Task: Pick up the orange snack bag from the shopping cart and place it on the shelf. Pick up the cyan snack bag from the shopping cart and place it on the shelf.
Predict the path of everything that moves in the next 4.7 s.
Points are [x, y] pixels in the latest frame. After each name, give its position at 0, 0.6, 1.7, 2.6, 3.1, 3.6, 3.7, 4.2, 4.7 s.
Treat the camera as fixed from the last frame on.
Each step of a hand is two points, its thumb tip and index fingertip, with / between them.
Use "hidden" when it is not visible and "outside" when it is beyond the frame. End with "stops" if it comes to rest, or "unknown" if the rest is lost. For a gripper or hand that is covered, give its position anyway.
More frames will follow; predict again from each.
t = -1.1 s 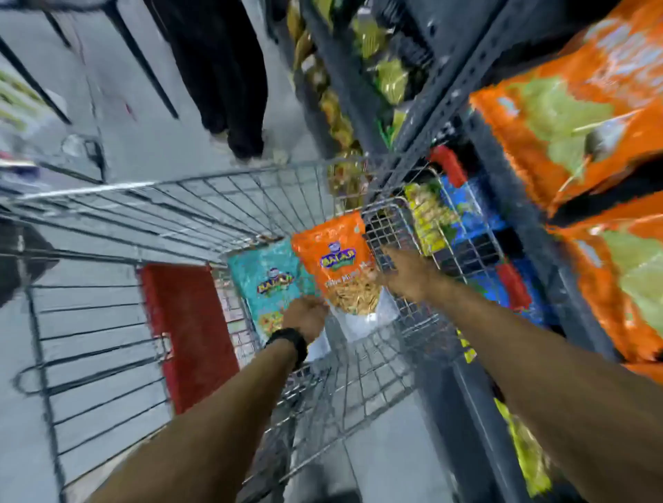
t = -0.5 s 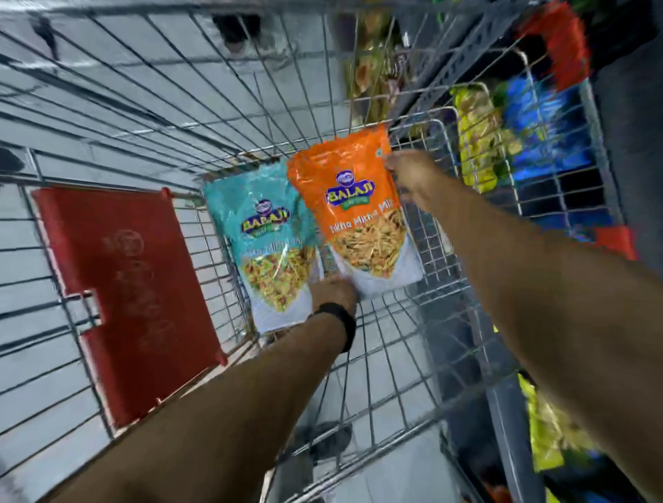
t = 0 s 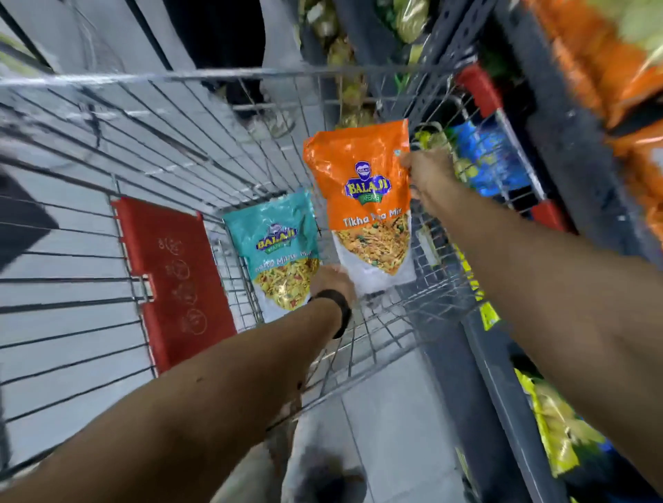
cyan Balaji snack bag: [280, 256] [280, 256] [280, 256] [280, 256] [280, 256] [286, 259] [294, 254] [354, 165] hidden

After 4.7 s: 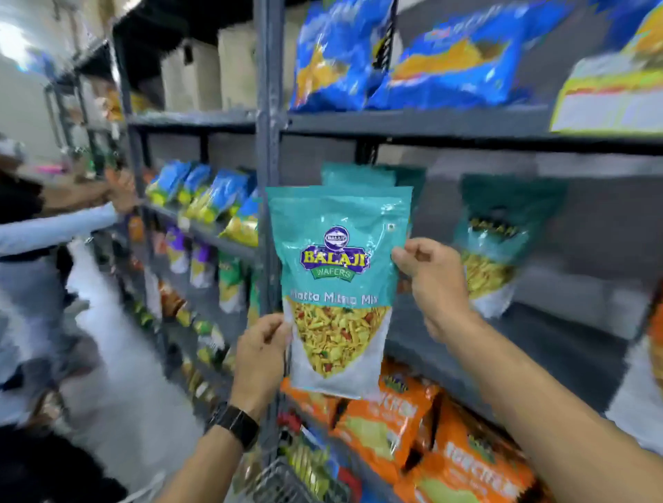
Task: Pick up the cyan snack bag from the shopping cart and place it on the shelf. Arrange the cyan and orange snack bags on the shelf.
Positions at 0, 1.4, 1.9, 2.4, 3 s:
cyan Balaji snack bag: [336, 290] [441, 261] [438, 262] [439, 263] [445, 261]
cyan Balaji snack bag: [357, 176] [336, 230] [338, 231] [343, 231] [374, 236]
left hand: [288, 322]/[295, 334] [364, 284]/[317, 238] [363, 288]/[317, 240] [365, 288]/[320, 239] [460, 310]/[446, 272]
right hand: [394, 254]/[389, 255] [382, 295]/[475, 281] [385, 300]/[471, 282] [391, 303]/[465, 287] [517, 359]/[636, 316]

